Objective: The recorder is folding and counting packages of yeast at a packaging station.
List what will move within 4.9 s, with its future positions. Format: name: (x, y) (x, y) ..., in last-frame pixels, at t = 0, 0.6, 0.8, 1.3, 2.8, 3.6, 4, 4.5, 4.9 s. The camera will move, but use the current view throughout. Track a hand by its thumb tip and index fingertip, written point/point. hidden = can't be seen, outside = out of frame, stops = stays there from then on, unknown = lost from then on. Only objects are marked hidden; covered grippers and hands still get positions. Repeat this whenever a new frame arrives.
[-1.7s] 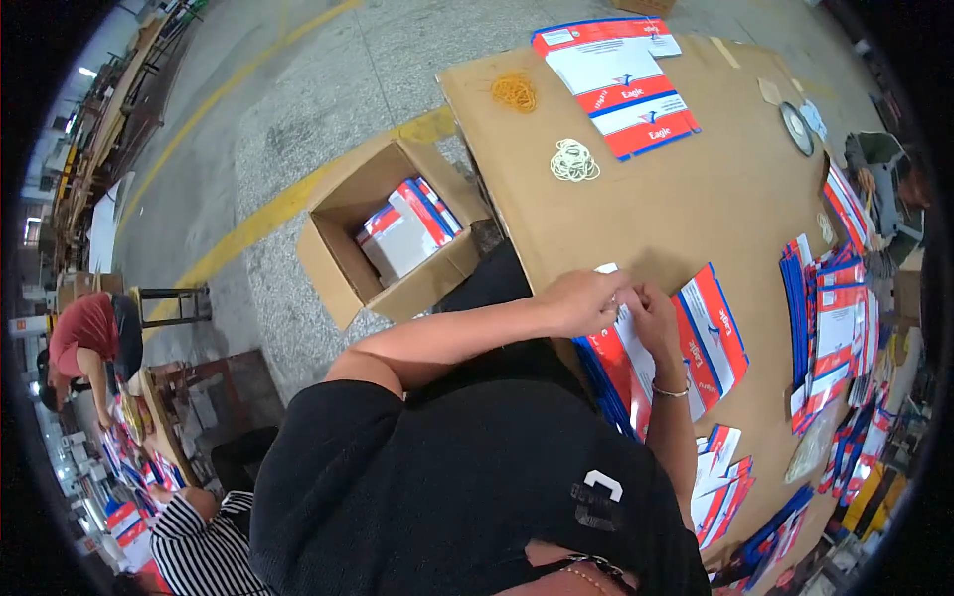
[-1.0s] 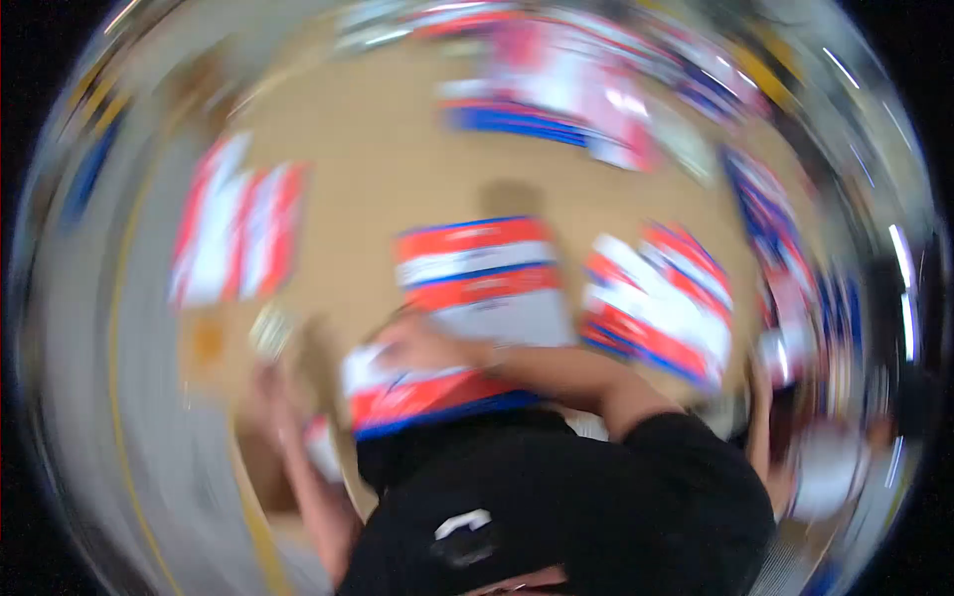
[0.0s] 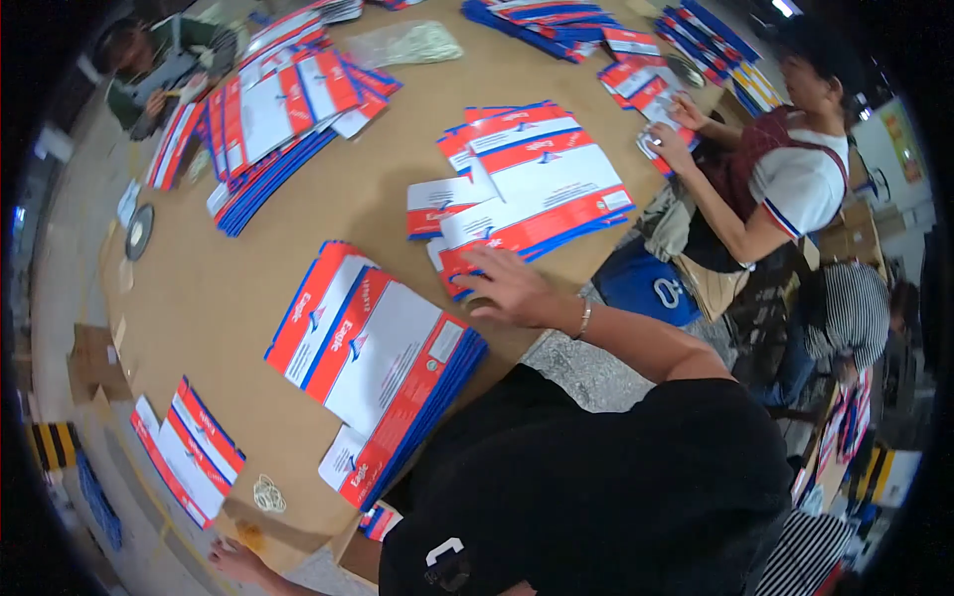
flat red, white and blue Eagle carton: (540, 186) (534, 183) (532, 174) (532, 156) (545, 184) (520, 174) (532, 187) stops
left hand: (224, 541)/(215, 544) (483, 298)/(449, 244) (484, 293)/(459, 240) (473, 285)/(456, 258) (451, 261)/(437, 245) (486, 298)/(476, 279) (415, 384)/(350, 351) (377, 432)/(336, 423) (366, 421)/(317, 408)
right hand: (477, 317)/(460, 279) (588, 182)/(616, 180) (588, 175)/(610, 177) (591, 145)/(613, 151) (591, 165)/(603, 163) (573, 170)/(577, 160) (439, 322)/(397, 279) (420, 418)/(381, 393) (408, 410)/(371, 385)

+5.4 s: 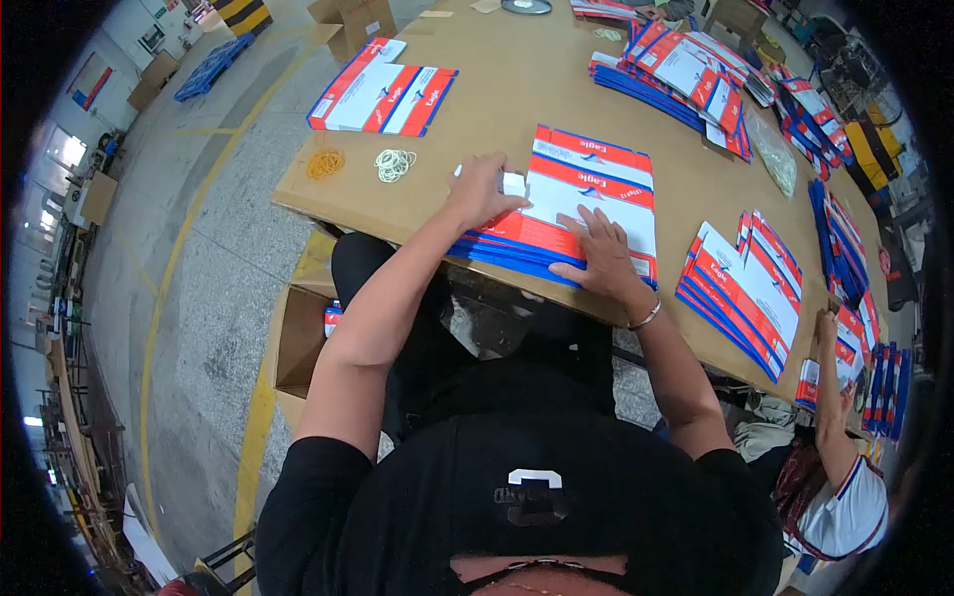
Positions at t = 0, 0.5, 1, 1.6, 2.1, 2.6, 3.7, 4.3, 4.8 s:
flat red, white and blue Eagle carton: (587, 201) (593, 121) (580, 100) (553, 102) (553, 102) hidden hidden hidden hidden
flat red, white and blue Eagle carton: hidden hidden (588, 195) (577, 212) (600, 176) (590, 100) (547, 127) stops
flat red, white and blue Eagle carton: hidden hidden hidden hidden hidden (589, 207) (592, 220) (604, 184) (614, 172)
left hand: (525, 208)/(505, 175) (498, 164)/(475, 139) (526, 253)/(518, 192) (536, 213)/(527, 191) (501, 243)/(484, 216) (511, 270)/(515, 194) (508, 274)/(502, 235) (502, 234)/(502, 206) (506, 221)/(498, 200)
right hand: (555, 267)/(565, 218) (641, 185)/(649, 178) (636, 136)/(657, 131) (667, 247)/(680, 229) (682, 285)/(699, 262) (655, 145)/(669, 142) (660, 291)/(663, 269) (673, 290)/(687, 267) (684, 275)/(688, 258)

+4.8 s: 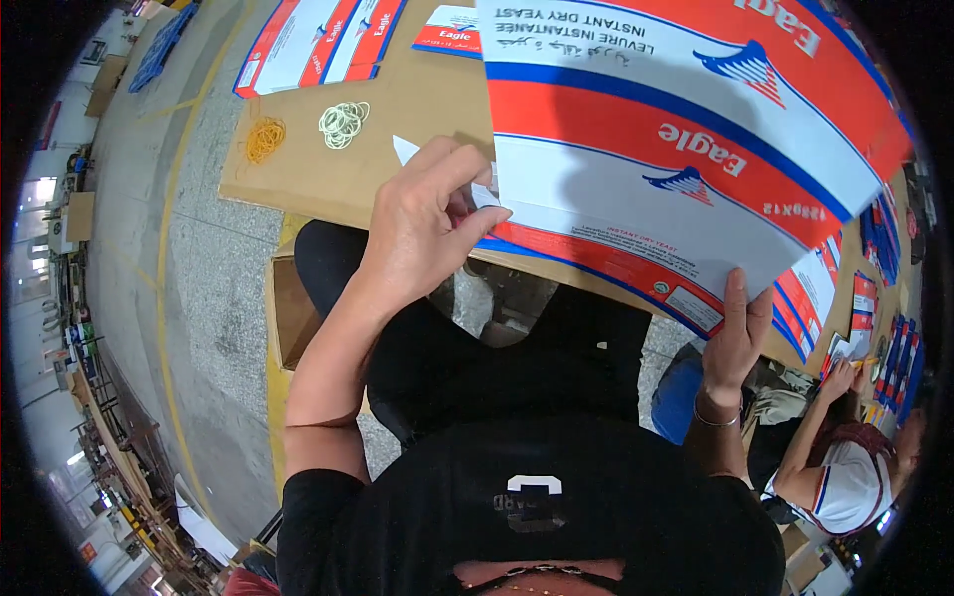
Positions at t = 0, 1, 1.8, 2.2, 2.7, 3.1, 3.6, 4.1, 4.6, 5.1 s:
flat red, white and blue Eagle carton: (671, 164) (659, 151) (623, 4) (575, 13) stops
flat red, white and blue Eagle carton: hidden hidden (611, 169) (611, 169) (611, 169) (619, 179) (648, 170) (670, 172) (669, 181) (656, 186)
left hand: (496, 215)/(481, 189) (500, 193)/(483, 185) (499, 261)/(499, 175) (497, 262)/(495, 158) (501, 258)/(505, 155) (496, 280)/(521, 165) (479, 273)/(504, 179) (489, 213)/(485, 179) (498, 213)/(483, 191) (494, 203)/(473, 195)
right hand: (735, 279)/(740, 249) (722, 256)/(712, 234) (690, 63)/(687, 65) (674, 203)/(692, 175) (674, 237)/(681, 212) (703, 228)/(719, 201) (710, 277)/(719, 243) (722, 288)/(741, 252) (729, 264)/(740, 235) (719, 259)/(716, 234)

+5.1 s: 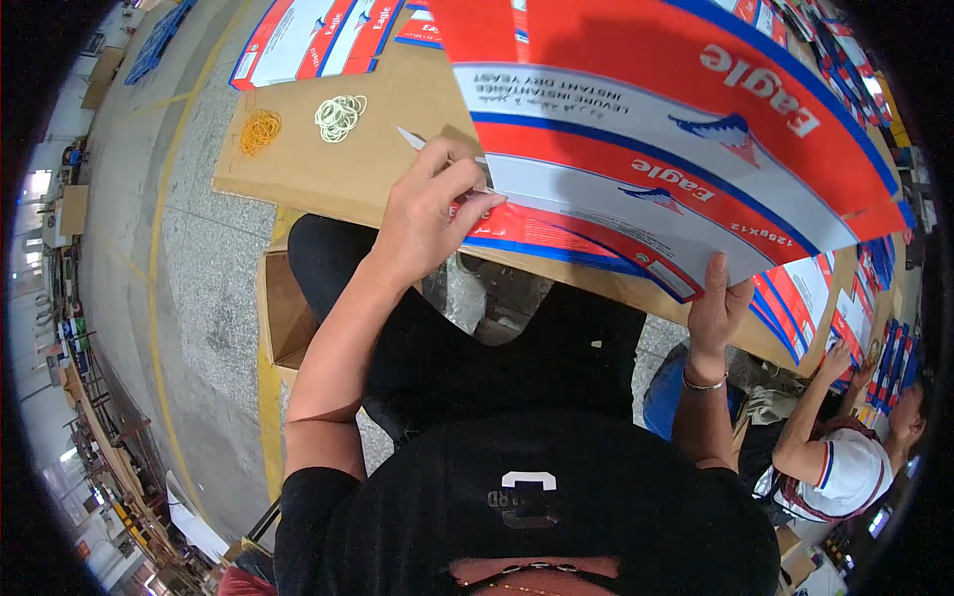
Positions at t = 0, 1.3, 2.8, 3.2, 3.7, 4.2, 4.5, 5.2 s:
flat red, white and blue Eagle carton: (656, 186) (657, 147) (615, 129) stops
left hand: (494, 199)/(473, 190) (499, 160)/(493, 147) (500, 128)/(509, 116) stops
right hand: (717, 260)/(714, 236) (705, 229)/(700, 209) (534, 133)/(520, 126) (533, 139)/(517, 122) (529, 138)/(518, 125) (540, 138)/(526, 125) (536, 141)/(527, 132) (528, 145)/(520, 122)

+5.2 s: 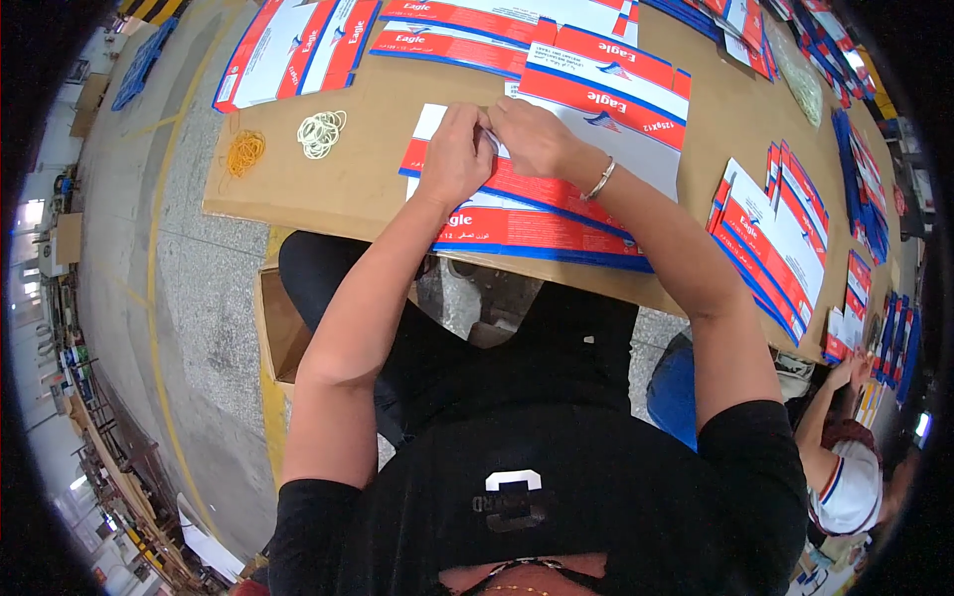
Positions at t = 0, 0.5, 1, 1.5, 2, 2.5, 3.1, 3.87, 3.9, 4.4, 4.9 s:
flat red, white and blue Eagle carton: (598, 127) (596, 128) (596, 129) (598, 127) (597, 125) (597, 126) (596, 121) outside outside (536, 2) (536, 2)
left hand: (482, 133)/(483, 123) (481, 135)/(481, 122) (479, 135)/(478, 123) (483, 135)/(482, 121) (482, 134)/(479, 122) (482, 135)/(480, 125) (481, 131)/(479, 120) outside outside (492, 215)/(492, 151) (485, 254)/(490, 164)
right hand: (505, 147)/(495, 125) (507, 136)/(505, 131) (506, 142)/(495, 127) (508, 138)/(505, 131) (505, 143)/(502, 135) (499, 138)/(503, 136) (550, 156)/(554, 151) (710, 265)/(703, 261) (707, 270)/(700, 265) (691, 262)/(688, 256) (641, 242)/(657, 211)

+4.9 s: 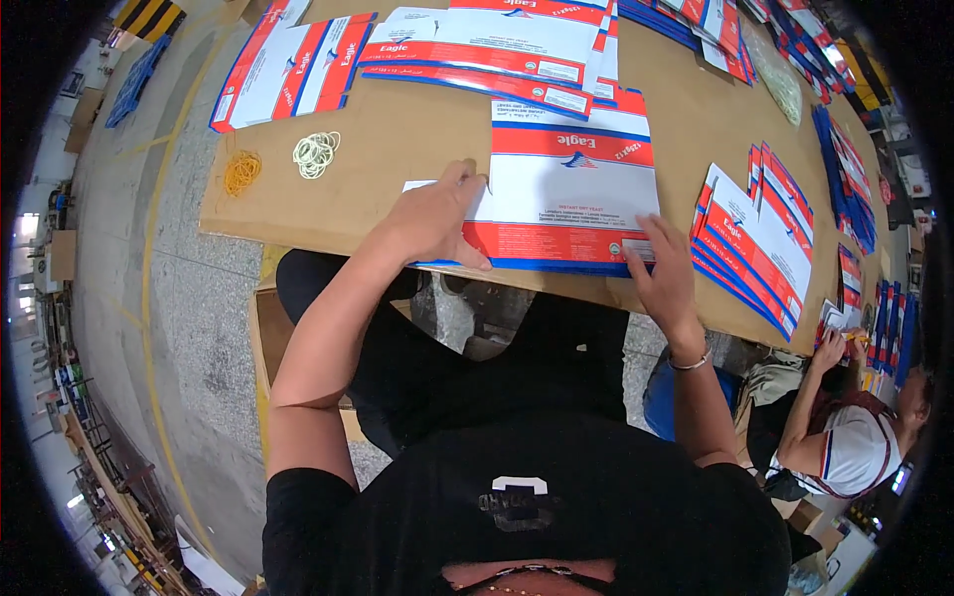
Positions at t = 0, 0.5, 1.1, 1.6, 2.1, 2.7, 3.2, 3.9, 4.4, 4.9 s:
flat red, white and blue Eagle carton: (572, 173) (575, 174) (577, 179) (636, 195) (637, 204) (633, 200) (640, 171) (784, 210) (764, 217) (764, 217)
left hand: (478, 267)/(480, 180) (492, 243)/(480, 177) (471, 244)/(474, 186) (480, 241)/(474, 207) (477, 221)/(464, 199) (476, 214)/(462, 196) (476, 191)/(470, 169) (467, 279)/(470, 184) (451, 271)/(467, 181) (457, 278)/(488, 180)
right hand: (628, 248)/(642, 217) (648, 253)/(661, 226) (648, 265)/(643, 247) (663, 323)/(664, 303) (657, 323)/(663, 305) (653, 324)/(657, 301) (677, 288)/(666, 270) (818, 287)/(812, 280) (660, 253)/(663, 233) (654, 242)/(655, 227)

